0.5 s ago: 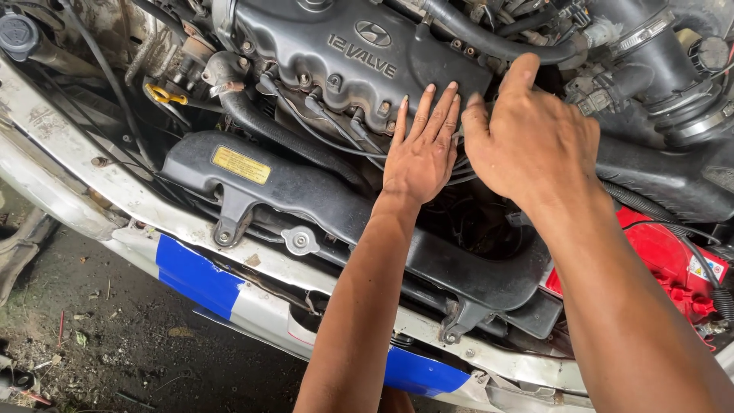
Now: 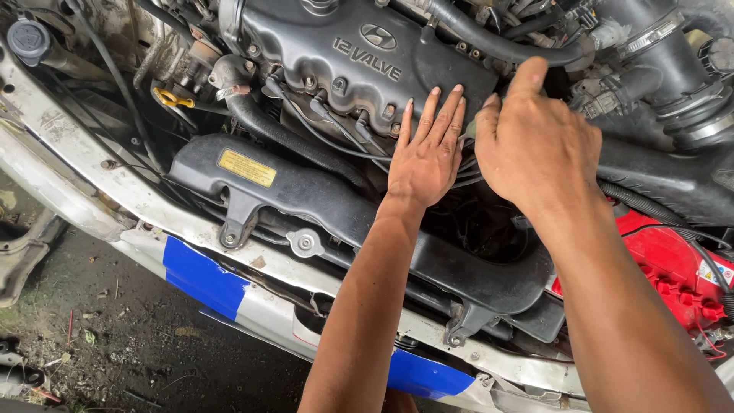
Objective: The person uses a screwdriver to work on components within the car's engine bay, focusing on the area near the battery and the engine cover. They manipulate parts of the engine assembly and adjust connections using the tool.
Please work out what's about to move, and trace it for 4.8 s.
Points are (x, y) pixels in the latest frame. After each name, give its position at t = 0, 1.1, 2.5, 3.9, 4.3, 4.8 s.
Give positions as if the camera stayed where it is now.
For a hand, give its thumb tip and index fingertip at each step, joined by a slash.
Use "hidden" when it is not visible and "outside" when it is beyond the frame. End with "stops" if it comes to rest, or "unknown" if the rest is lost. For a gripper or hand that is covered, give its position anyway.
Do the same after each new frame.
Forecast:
green-handled screwdriver: (470, 131) (479, 131) (486, 131) (492, 141) (488, 137) (475, 131)
left hand: (463, 140)/(464, 97) (462, 141)/(465, 97) (470, 143)/(465, 98) (476, 154)/(469, 138) (468, 147)/(466, 135) (462, 144)/(461, 132)
right hand: (494, 99)/(523, 93) (485, 90)/(537, 101) (500, 98)/(536, 111) (498, 114)/(549, 140) (487, 106)/(545, 126) (466, 104)/(532, 116)

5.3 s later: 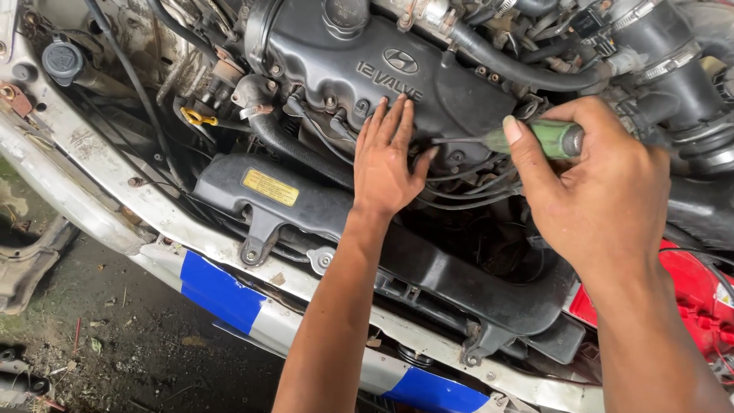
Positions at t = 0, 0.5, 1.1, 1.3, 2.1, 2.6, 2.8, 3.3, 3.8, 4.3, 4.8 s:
green-handled screwdriver: (497, 139) (458, 117) (446, 101) (435, 98) (449, 104) (459, 110) (452, 111) (473, 114) (513, 270) outside outside
left hand: (434, 148)/(409, 100) (414, 132)/(410, 117) (411, 132)/(406, 117) (409, 130)/(404, 119) (409, 133)/(403, 123) (411, 130)/(405, 117) (411, 132)/(406, 117) (417, 131)/(413, 116) (458, 172)/(471, 151) outside outside
right hand: (512, 126)/(545, 131) (465, 101)/(505, 103) (445, 49)/(535, 76) (431, 53)/(510, 24) (478, 63)/(524, 53) (489, 57)/(547, 127) (452, 48)/(546, 156) (481, 53)/(547, 160) (529, 318)/(524, 320) outside outside

